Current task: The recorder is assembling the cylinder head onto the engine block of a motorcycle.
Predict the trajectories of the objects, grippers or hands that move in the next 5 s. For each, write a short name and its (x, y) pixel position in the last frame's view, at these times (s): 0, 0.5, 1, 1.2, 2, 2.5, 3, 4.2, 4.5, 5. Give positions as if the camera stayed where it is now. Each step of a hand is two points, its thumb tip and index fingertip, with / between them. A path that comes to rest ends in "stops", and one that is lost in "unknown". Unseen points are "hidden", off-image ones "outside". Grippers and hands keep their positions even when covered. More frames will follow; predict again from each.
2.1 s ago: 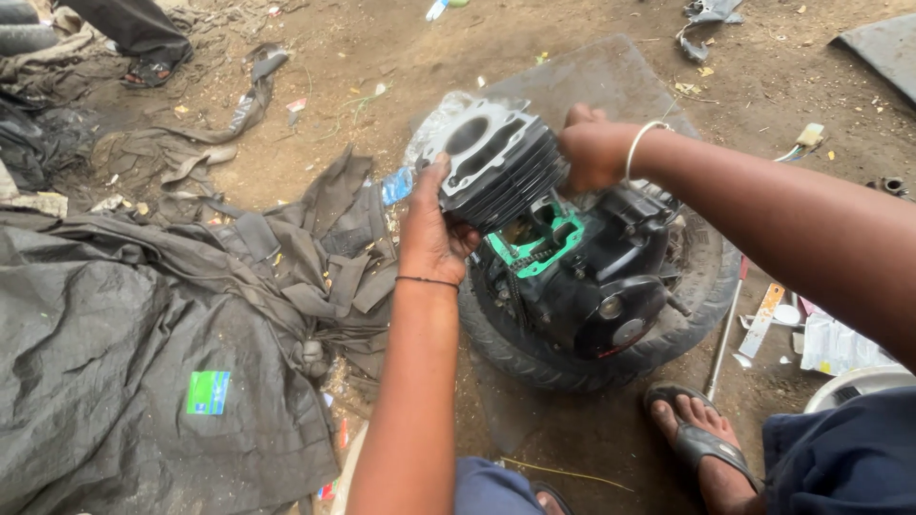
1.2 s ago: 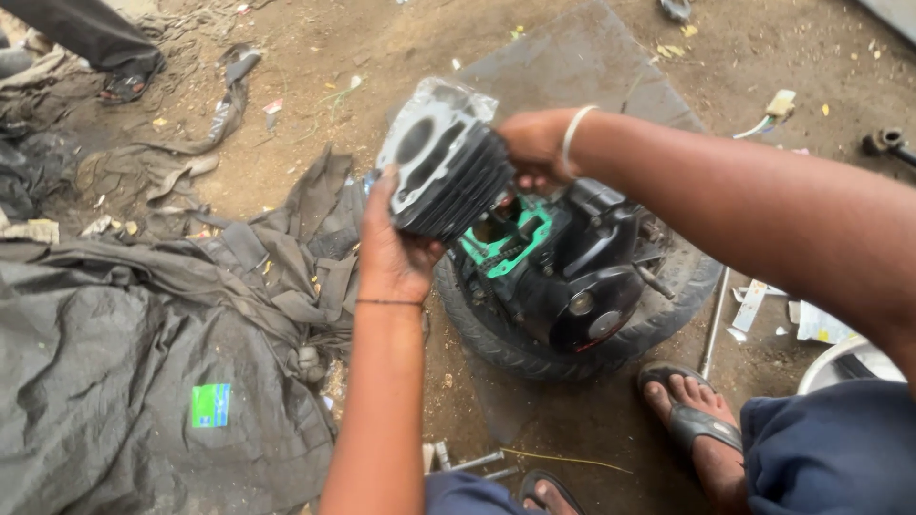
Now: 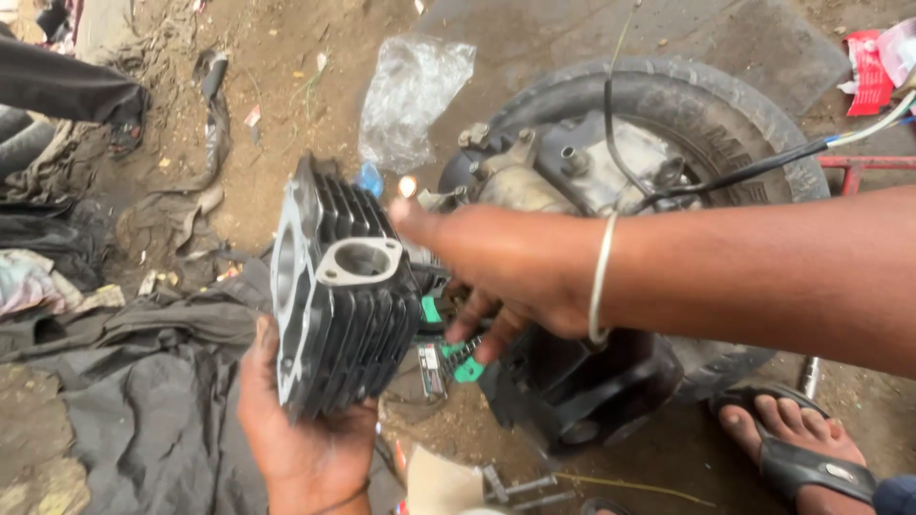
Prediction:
black finned engine cylinder: (343, 290) (344, 284) (346, 279) (342, 281) (344, 284) (338, 284) (339, 280) (240, 284) (274, 280) (288, 265)
left hand: (257, 325)/(311, 287) (259, 327)/(306, 286) (253, 324)/(301, 285) (250, 326)/(300, 283) (254, 331)/(302, 285) (249, 334)/(295, 282) (254, 328)/(304, 280) (174, 362)/(216, 301) (204, 331)/(240, 283) (214, 311)/(266, 269)
right hand: (384, 209)/(426, 236) (419, 212)/(431, 259) (418, 208)/(436, 263) (418, 206)/(436, 253) (420, 206)/(425, 266) (417, 212)/(428, 270) (420, 212)/(424, 264) (428, 218)/(431, 268) (429, 223)/(431, 271) (434, 223)/(436, 273)

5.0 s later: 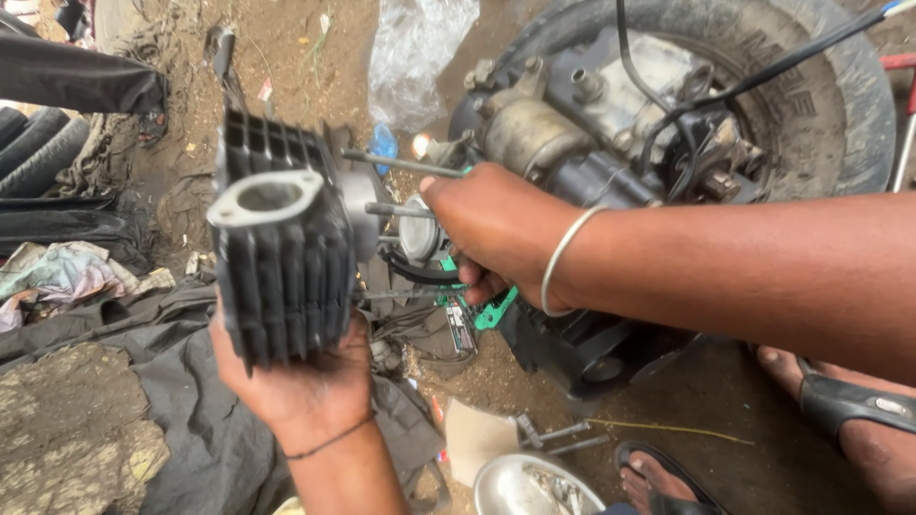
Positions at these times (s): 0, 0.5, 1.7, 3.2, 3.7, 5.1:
black finned engine cylinder: (283, 240) (277, 231) (339, 241) (353, 250) (364, 252) (367, 241)
left hand: (217, 293)/(261, 247) (215, 293)/(274, 244) (271, 305)/(315, 253) (292, 300)/(326, 251) (283, 306)/(330, 259) (289, 259)/(334, 233)
right hand: (427, 179)/(437, 233) (432, 170)/(445, 229) (440, 176)/(453, 240) (440, 187)/(450, 238) (445, 199)/(447, 242) (432, 166)/(443, 226)

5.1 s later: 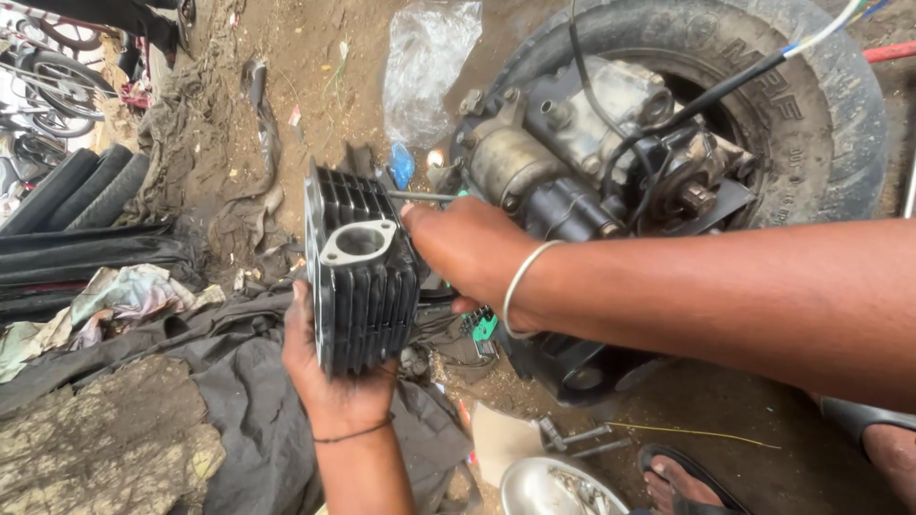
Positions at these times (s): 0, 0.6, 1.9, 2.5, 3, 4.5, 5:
left hand: (293, 289)/(331, 264) (291, 302)/(326, 264) (291, 314)/(326, 274) (294, 306)/(326, 272) (288, 315)/(320, 275) (291, 308)/(325, 265) (293, 309)/(324, 264)
right hand: (404, 206)/(423, 253) (408, 205)/(422, 261) (406, 211)/(423, 255) (414, 221)/(419, 262) (415, 224)/(423, 262) (418, 207)/(430, 249) (418, 207)/(428, 251)

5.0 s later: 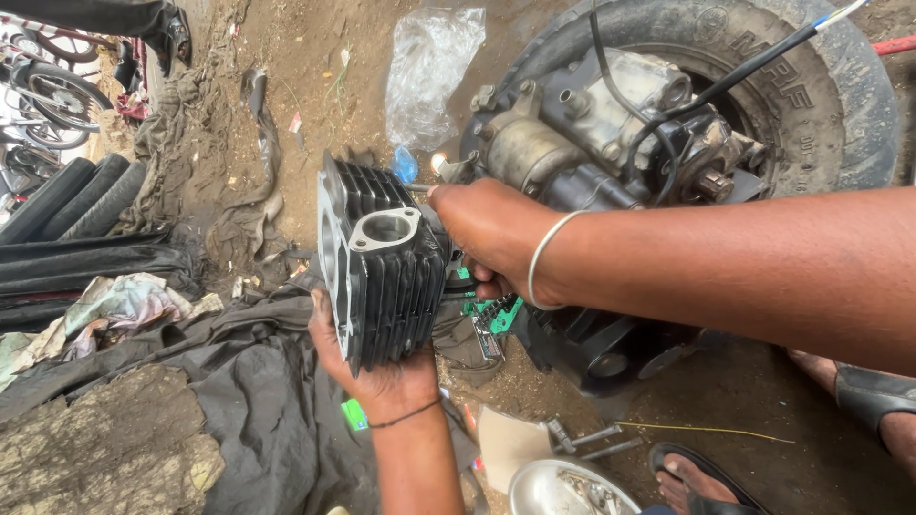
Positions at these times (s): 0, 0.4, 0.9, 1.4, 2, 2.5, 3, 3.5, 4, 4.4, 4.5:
black finned engine cylinder: (381, 260) (384, 258) (382, 262) (389, 252) (388, 250) (382, 264) (388, 272) (404, 286) (338, 308) (360, 318) (371, 326)
left hand: (313, 298)/(344, 254) (317, 290)/(349, 246) (315, 292)/(348, 248) (319, 276)/(344, 239) (321, 280)/(354, 243) (315, 298)/(346, 258) (328, 302)/(368, 268) (337, 280)/(383, 264) (339, 329)/(353, 313) (335, 324)/(367, 318) (336, 326)/(374, 321)
right hand: (437, 195)/(447, 240) (430, 190)/(442, 245) (428, 165)/(436, 225) (428, 153)/(438, 223) (418, 157)/(443, 231) (409, 163)/(429, 230) (454, 146)/(447, 222) (436, 157)/(479, 216) (661, 311)/(580, 306) unknown

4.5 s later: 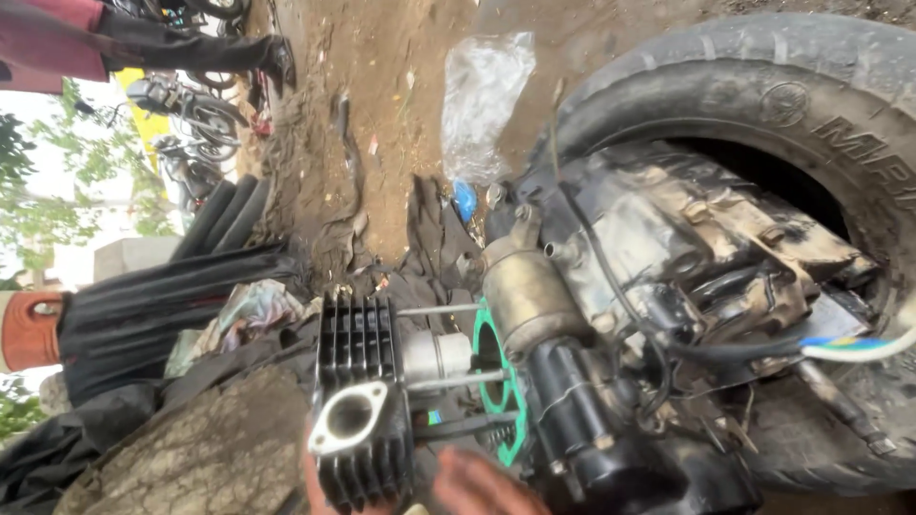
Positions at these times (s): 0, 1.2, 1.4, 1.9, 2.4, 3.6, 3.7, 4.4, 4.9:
black finned engine cylinder: (362, 401) (357, 391) (355, 390) (351, 390) (348, 393) (351, 388) (352, 383) (356, 371) (359, 375)
left hand: (328, 406)/(365, 395) (310, 394)/(345, 377) (308, 395)/(343, 380) (303, 396)/(338, 383) (300, 401)/(333, 384) (307, 393)/(341, 372) (306, 391)/(340, 371) (318, 373)/(357, 362) (313, 383)/(347, 363)
right hand: (469, 511)/(456, 478) (408, 486)/(404, 439) (410, 486)/(404, 426) (402, 479)/(396, 437) (399, 481)/(393, 444) (424, 453)/(420, 401) (425, 452)/(419, 405) (422, 444)/(416, 424) (420, 437)/(415, 433)

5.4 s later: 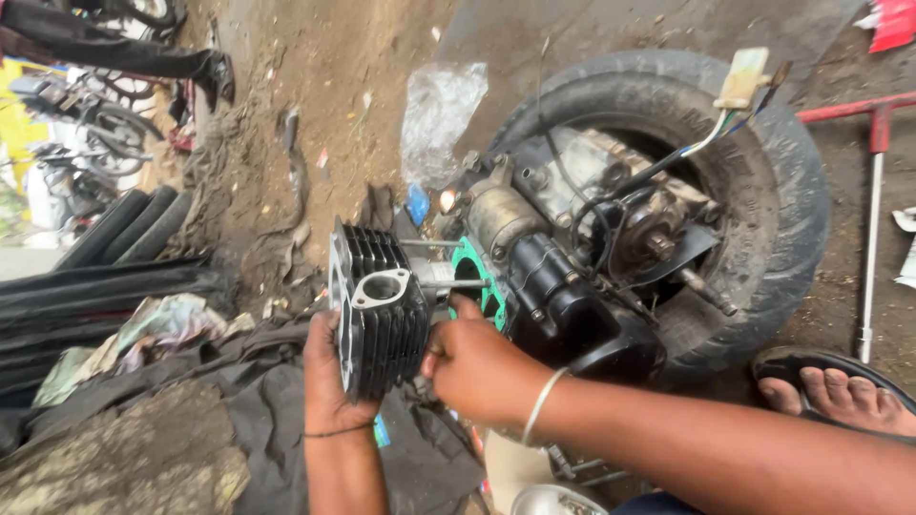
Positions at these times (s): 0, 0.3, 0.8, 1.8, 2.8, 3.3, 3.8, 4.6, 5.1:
black finned engine cylinder: (379, 308) (382, 298) (372, 302) (383, 307) (371, 309) (377, 307) (356, 337) (357, 331) (353, 328)
left hand: (336, 304)/(364, 292) (335, 306)/(361, 297) (328, 307)/(357, 295) (334, 307)/(365, 297) (335, 299)/(369, 287) (326, 316)/(383, 296) (292, 353)/(368, 305) (296, 346)/(357, 298) (295, 351)/(358, 297)
right hand: (440, 364)/(438, 372) (437, 366)/(439, 371) (434, 347)/(426, 354) (422, 346)/(430, 359) (422, 341)/(431, 354) (434, 342)/(435, 348) (280, 291)/(358, 270) (278, 310)/(351, 297) (287, 306)/(350, 299)

